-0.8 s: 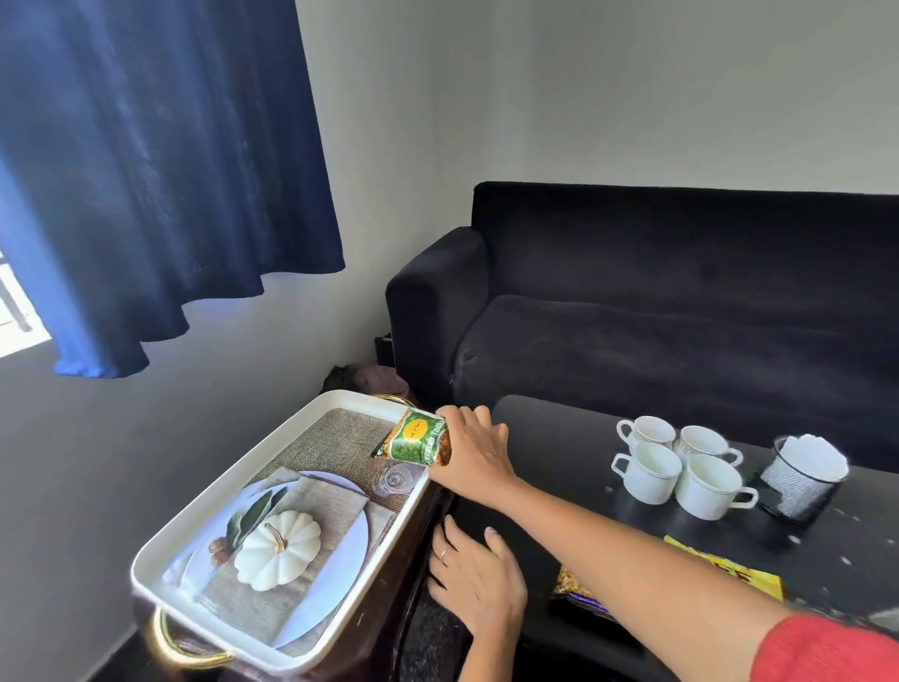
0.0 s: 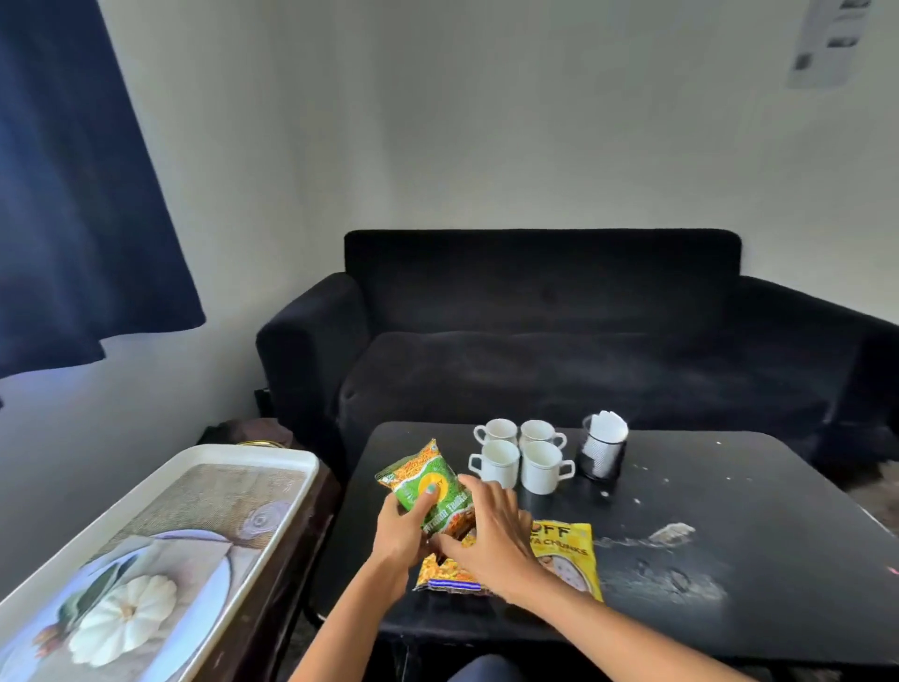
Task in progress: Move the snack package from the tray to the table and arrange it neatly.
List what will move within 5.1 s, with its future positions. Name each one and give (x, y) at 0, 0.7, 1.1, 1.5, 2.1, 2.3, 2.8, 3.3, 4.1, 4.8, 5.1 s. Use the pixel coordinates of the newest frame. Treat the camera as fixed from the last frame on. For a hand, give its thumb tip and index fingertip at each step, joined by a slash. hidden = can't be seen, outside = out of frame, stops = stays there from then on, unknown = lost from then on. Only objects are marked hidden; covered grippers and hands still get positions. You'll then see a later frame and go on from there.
green snack packet: (428, 491) (471, 540) (484, 535) (479, 551) (526, 544) (593, 539) (638, 577) (646, 576) (625, 541) (612, 530) (613, 531)
yellow Zoff soya chunks packet: (562, 560) (562, 560) (562, 560) (562, 560) (562, 560) (562, 560) (562, 560) (567, 567) (548, 532) stops
left hand: (437, 488)/(435, 491) (483, 496)/(481, 498) (495, 487)/(494, 481) (508, 487)/(496, 490) (488, 490)/(488, 492) (508, 535)/(500, 520) (513, 584)/(507, 559) (582, 580)/(563, 529) (578, 555)/(553, 514) (576, 554)/(555, 511) (572, 548)/(559, 512)
right hand: (435, 528)/(459, 470) (464, 569)/(473, 541) (478, 543)/(488, 522) (472, 556)/(481, 534) (528, 558)/(525, 551) (589, 546)/(597, 550) (665, 574)/(655, 579) (651, 611)/(653, 560) (612, 566)/(627, 541) (606, 554)/(617, 520) (614, 561)/(620, 537)

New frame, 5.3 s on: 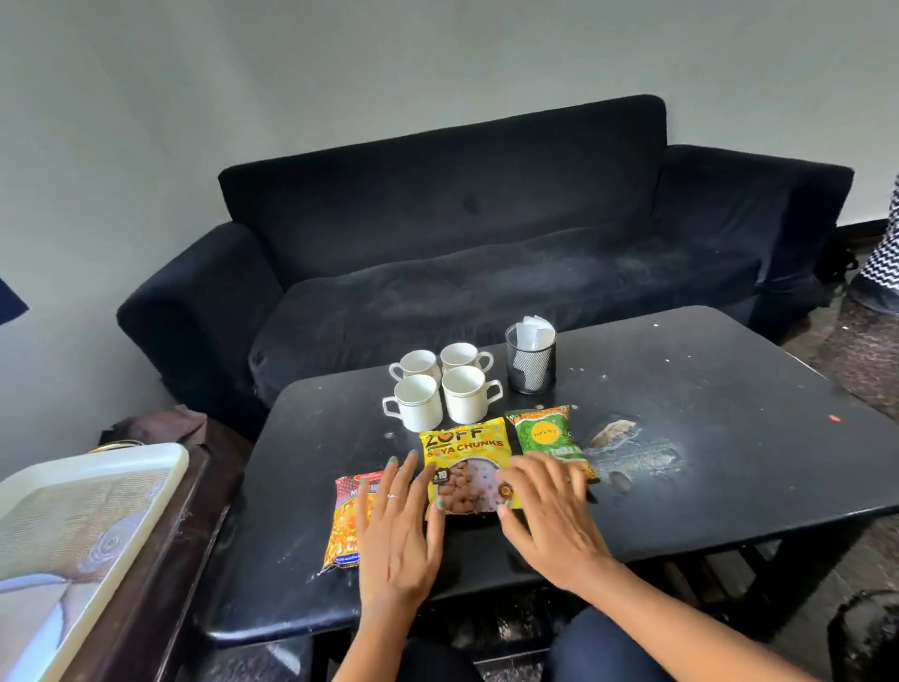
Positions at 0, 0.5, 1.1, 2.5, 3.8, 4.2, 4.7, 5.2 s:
maroon and orange Mixture snack packet: (354, 520) (380, 498) (381, 471) (375, 476) stops
left hand: (436, 497)/(434, 469) (411, 528)/(391, 482) (403, 490)/(391, 454) (457, 487)/(449, 464) (474, 468)/(471, 442) (477, 468)/(476, 445) (481, 466)/(478, 441) (476, 434)/(471, 417)
right hand: (503, 507)/(503, 480) (451, 524)/(457, 483) (450, 522)/(456, 484) (472, 472)/(472, 454) (491, 461)/(494, 429) (491, 461)/(492, 435) (490, 459)/(491, 438) (487, 436)/(486, 412)

